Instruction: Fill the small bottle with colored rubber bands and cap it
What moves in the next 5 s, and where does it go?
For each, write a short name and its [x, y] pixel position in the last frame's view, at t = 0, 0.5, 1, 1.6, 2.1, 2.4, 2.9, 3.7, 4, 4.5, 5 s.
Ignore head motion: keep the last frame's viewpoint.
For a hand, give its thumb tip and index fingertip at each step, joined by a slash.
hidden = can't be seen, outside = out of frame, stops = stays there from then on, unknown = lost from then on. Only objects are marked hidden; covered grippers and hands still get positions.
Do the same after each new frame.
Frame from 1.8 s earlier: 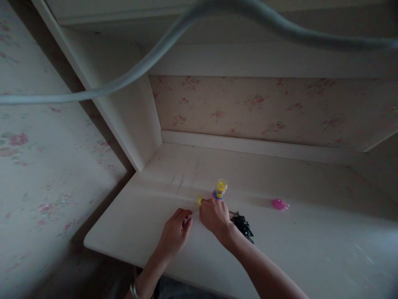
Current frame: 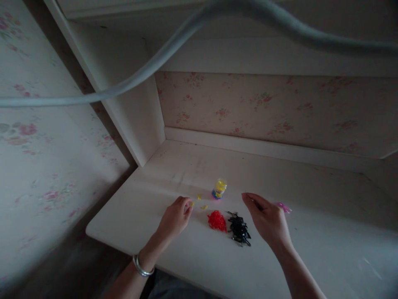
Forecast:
yellow rubber band: [192, 204] [196, 200] [223, 180] hidden hidden hidden hidden hidden hidden hidden hidden
yellow rubber band: [205, 208] [205, 208] [205, 208] [205, 208] [205, 208] [204, 208] [199, 198] [222, 180] hidden hidden hidden
left hand: [190, 208]/[192, 203] [194, 199]/[197, 201] [223, 179]/[223, 180] [203, 194]/[204, 195] [192, 217]/[195, 221] [192, 216]/[195, 219] [193, 216]/[195, 219] [193, 216]/[195, 220] [196, 209]/[197, 210] [200, 198]/[199, 199] [199, 193]/[199, 195]
right hand: [245, 197]/[243, 198] [263, 224]/[261, 222] [258, 225]/[254, 225] [260, 222]/[256, 222] [213, 213]/[209, 213] [208, 207]/[210, 214] [205, 201]/[205, 203] [226, 181]/[225, 181] [246, 189]/[244, 188] [269, 228]/[265, 225] [262, 229]/[259, 229]

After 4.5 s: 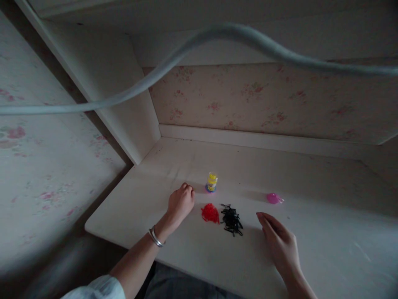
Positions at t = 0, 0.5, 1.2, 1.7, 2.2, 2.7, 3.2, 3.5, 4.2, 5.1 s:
yellow rubber band: [193, 190] [194, 190] [210, 174] hidden hidden hidden hidden hidden hidden hidden
left hand: [193, 192]/[192, 194] [190, 187]/[191, 189] [206, 174]/[207, 176] [196, 181]/[199, 180] [185, 208]/[190, 211] [186, 211]/[191, 213] [188, 212]/[191, 215] stops
right hand: [258, 217]/[257, 215] [252, 219]/[250, 219] [251, 218]/[249, 219] [252, 215]/[249, 216] [193, 197]/[194, 196] [194, 193]/[192, 188] [195, 195]/[194, 198] [217, 179]/[216, 180] [222, 176]/[215, 174] [228, 192]/[215, 188]

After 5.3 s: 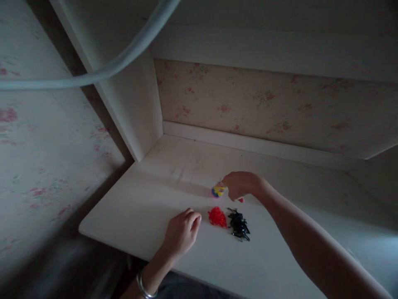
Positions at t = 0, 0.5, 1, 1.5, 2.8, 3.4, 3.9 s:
left hand: [198, 218]/[201, 221] [198, 219]/[201, 222] [198, 219]/[201, 224] [214, 225]/[217, 220] [226, 177]/[225, 178] [224, 178]/[226, 178] [206, 201]/[207, 202]
right hand: [239, 197]/[225, 194] [233, 198]/[224, 195] [232, 184]/[226, 181] [255, 214]/[251, 219] [256, 248]/[247, 242] [256, 247]/[248, 242] [238, 224]/[232, 221]

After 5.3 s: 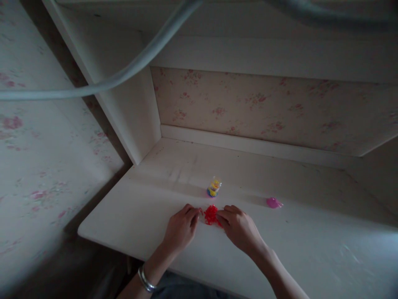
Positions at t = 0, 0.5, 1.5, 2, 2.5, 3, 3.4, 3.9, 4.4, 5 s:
red rubber band: hidden hidden [201, 214] [205, 202] [218, 178] hidden hidden hidden hidden hidden
red rubber band: hidden hidden hidden hidden hidden [228, 208] [222, 178] hidden hidden hidden
left hand: [197, 216]/[202, 214] [196, 216]/[203, 211] [196, 215]/[199, 216] [201, 201]/[203, 202] [217, 177]/[218, 174] [210, 192]/[211, 192] [209, 226]/[209, 223] [206, 222]/[209, 221] [203, 221]/[209, 224] [203, 217]/[207, 217]
right hand: [219, 215]/[220, 224] [228, 194]/[224, 194] [223, 203]/[219, 202] [220, 218]/[219, 223] [224, 221]/[220, 224] [235, 209]/[229, 212] [227, 178]/[222, 180] [228, 180]/[224, 183] [225, 205]/[220, 206] [220, 204]/[218, 209]

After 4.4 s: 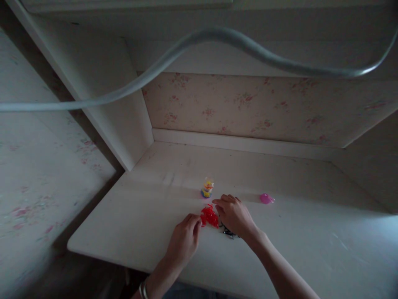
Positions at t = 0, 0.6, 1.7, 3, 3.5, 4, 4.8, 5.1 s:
red rubber band: hidden hidden hidden hidden [210, 205] [219, 192] hidden hidden
left hand: [198, 223]/[203, 225] [197, 219]/[201, 219] [209, 179]/[210, 175] [197, 219]/[201, 218] [196, 212]/[198, 215] [195, 211]/[196, 216] [192, 209]/[193, 215] [196, 191]/[197, 193]
right hand: [219, 205]/[214, 207] [214, 204]/[213, 209] [229, 218]/[223, 218] [220, 193]/[216, 194] [215, 206]/[215, 210] [224, 192]/[220, 195] [220, 181]/[215, 182] [233, 204]/[228, 205]

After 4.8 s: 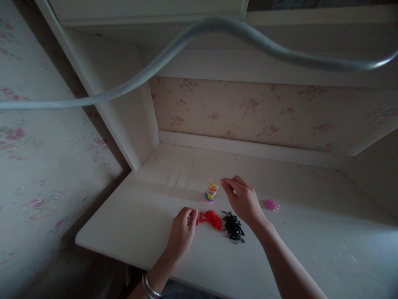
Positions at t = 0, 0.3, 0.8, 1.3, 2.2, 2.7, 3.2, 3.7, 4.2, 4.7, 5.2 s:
red rubber band: hidden hidden hidden hidden [213, 205] [215, 181] [214, 182] hidden hidden hidden hidden
left hand: [196, 211]/[196, 217] [201, 193]/[202, 195] [213, 181]/[214, 183] [205, 186]/[208, 188] [194, 222]/[197, 225] [192, 220]/[195, 224] [192, 221]/[195, 224] [193, 213]/[195, 216] [212, 181]/[213, 182] [206, 183]/[209, 183] [199, 221]/[200, 220]
right hand: [225, 184]/[220, 184] [238, 207]/[232, 209] [220, 237]/[215, 231] [206, 225]/[204, 226] [216, 207]/[212, 208] [216, 180]/[215, 179] [216, 182]/[214, 181] [227, 194]/[225, 195] [209, 231]/[205, 227] [208, 225]/[204, 225] [223, 186]/[220, 187]

